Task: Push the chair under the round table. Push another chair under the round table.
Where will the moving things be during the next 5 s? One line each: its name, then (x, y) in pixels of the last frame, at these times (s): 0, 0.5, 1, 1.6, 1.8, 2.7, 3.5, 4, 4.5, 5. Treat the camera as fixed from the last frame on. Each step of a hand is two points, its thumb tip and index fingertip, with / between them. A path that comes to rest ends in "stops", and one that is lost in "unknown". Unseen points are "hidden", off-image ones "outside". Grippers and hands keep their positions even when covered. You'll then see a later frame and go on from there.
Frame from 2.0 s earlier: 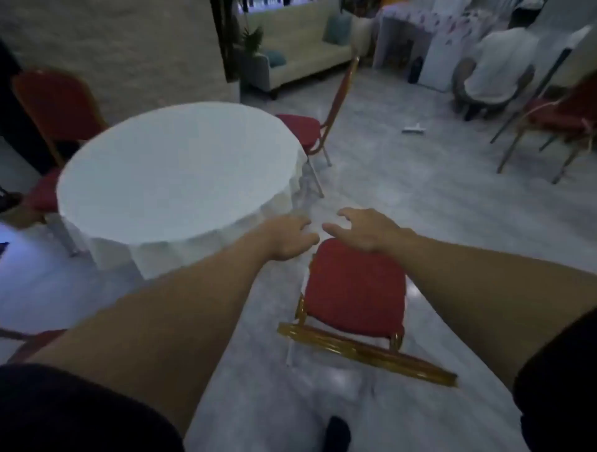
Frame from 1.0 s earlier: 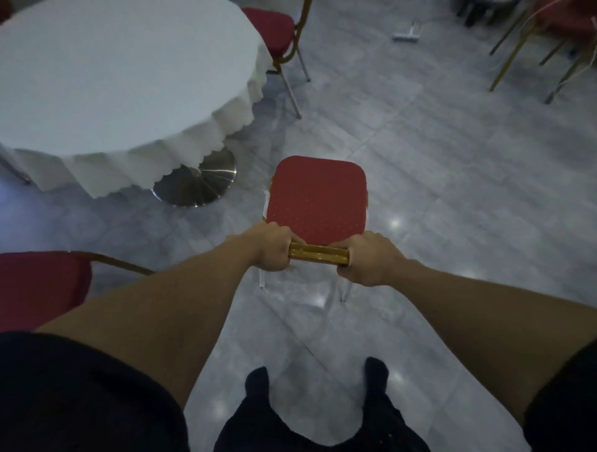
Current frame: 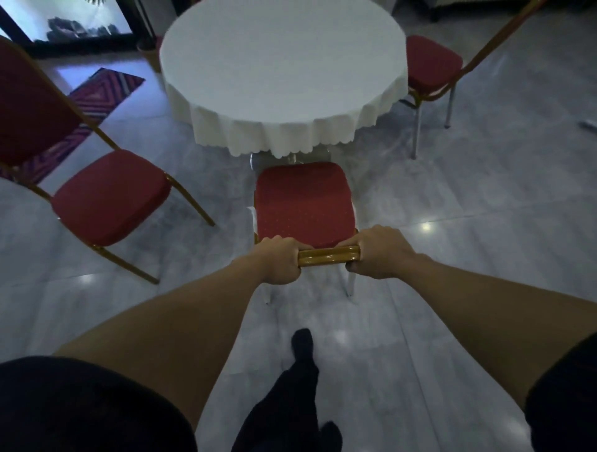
red banquet chair with gold frame: (304, 214) (300, 180) (299, 176) (324, 186) stops
red banquet chair with gold frame: (438, 67) (438, 67) (438, 67) (438, 67) (438, 67) (438, 67) (438, 67) (435, 56) (429, 64) (419, 69)
left hand: (294, 267)/(318, 262) (281, 178)/(306, 176) (309, 169)/(304, 170) (455, 23)/(430, 24) (490, 18)/(465, 21) outside outside outside (542, 1)/(540, 2) (539, 1)/(534, 2)
right hand: (347, 261)/(337, 259) (327, 176)/(326, 178) (315, 164)/(322, 163) (468, 16)/(472, 30) (497, 10)/(500, 25) outside outside outside outside outside

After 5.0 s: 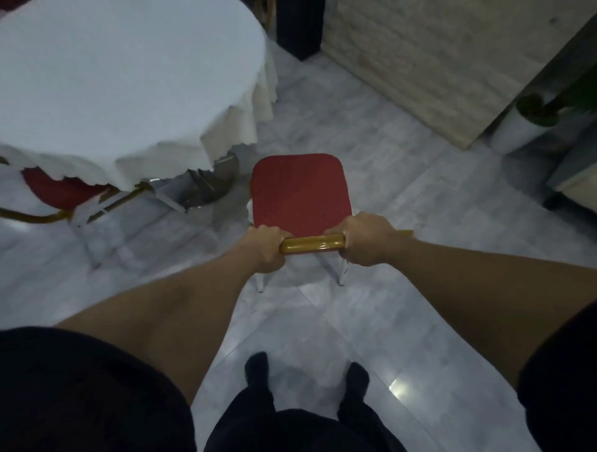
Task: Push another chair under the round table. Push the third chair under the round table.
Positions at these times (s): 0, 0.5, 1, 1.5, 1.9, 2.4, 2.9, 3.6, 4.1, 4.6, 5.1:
red banquet chair with gold frame: (301, 205) (267, 210) (252, 200) (238, 184) (239, 187) (259, 176) stops
left hand: (279, 251)/(296, 248) (302, 261)/(313, 246) (288, 233)/(300, 217) (245, 178)/(261, 163) (252, 177)/(258, 164) (274, 53)/(253, 58) outside outside outside outside outside
right hand: (342, 245)/(332, 254) (355, 225)/(338, 235) (334, 195)/(315, 206) (286, 142)/(273, 151) (289, 148)/(283, 147) (287, 32)/(289, 38) outside outside outside outside outside

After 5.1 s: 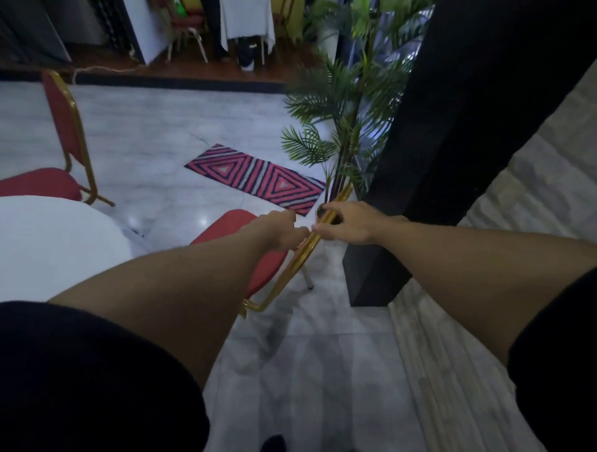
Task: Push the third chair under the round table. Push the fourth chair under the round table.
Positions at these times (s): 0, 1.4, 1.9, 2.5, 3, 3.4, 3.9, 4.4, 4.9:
red banquet chair with gold frame: (266, 256) (241, 249) (212, 271) (208, 311) (193, 317) (196, 291) stops
left hand: (306, 227)/(289, 217) (303, 232)/(301, 220) (286, 231)/(279, 221) (275, 241)/(258, 229) (249, 255)/(235, 244) (219, 192)/(202, 221) (159, 123)/(139, 134) (126, 95)/(118, 110) (89, 73)/(74, 84)
right hand: (310, 225)/(324, 203) (315, 202)/(311, 211) (285, 198)/(277, 211) (255, 210)/(250, 222) (231, 220)/(227, 231) (214, 191)/(196, 196) (152, 114)/(147, 123) (120, 86)/(121, 94) (89, 62)/(94, 72)

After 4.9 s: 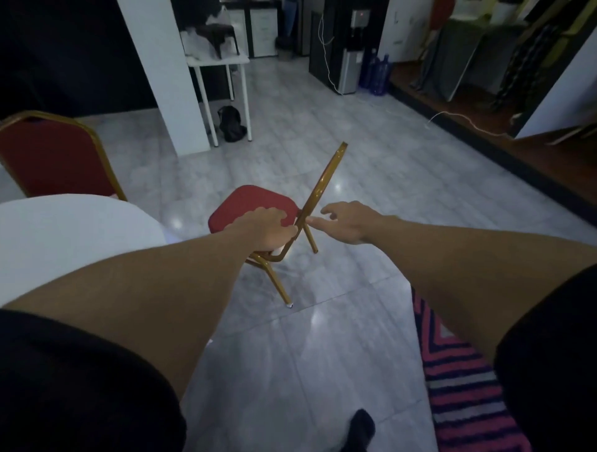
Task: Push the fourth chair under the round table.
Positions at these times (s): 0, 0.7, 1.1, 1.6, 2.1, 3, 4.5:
red banquet chair with gold frame: (266, 214) (266, 214) (266, 214) (266, 209) (271, 209) (286, 221) (249, 176)
left hand: (296, 224)/(283, 214) (354, 172)/(337, 177) (349, 159)/(335, 165) (343, 165)/(327, 169) (331, 172)/(326, 167) (348, 173)/(329, 174) (241, 159)/(233, 187)
right hand: (305, 215)/(322, 214) (357, 164)/(360, 158) (348, 154)/(343, 146) (348, 164)/(328, 157) (337, 159)/(334, 166) (322, 157)/(322, 163) (248, 155)/(225, 173)

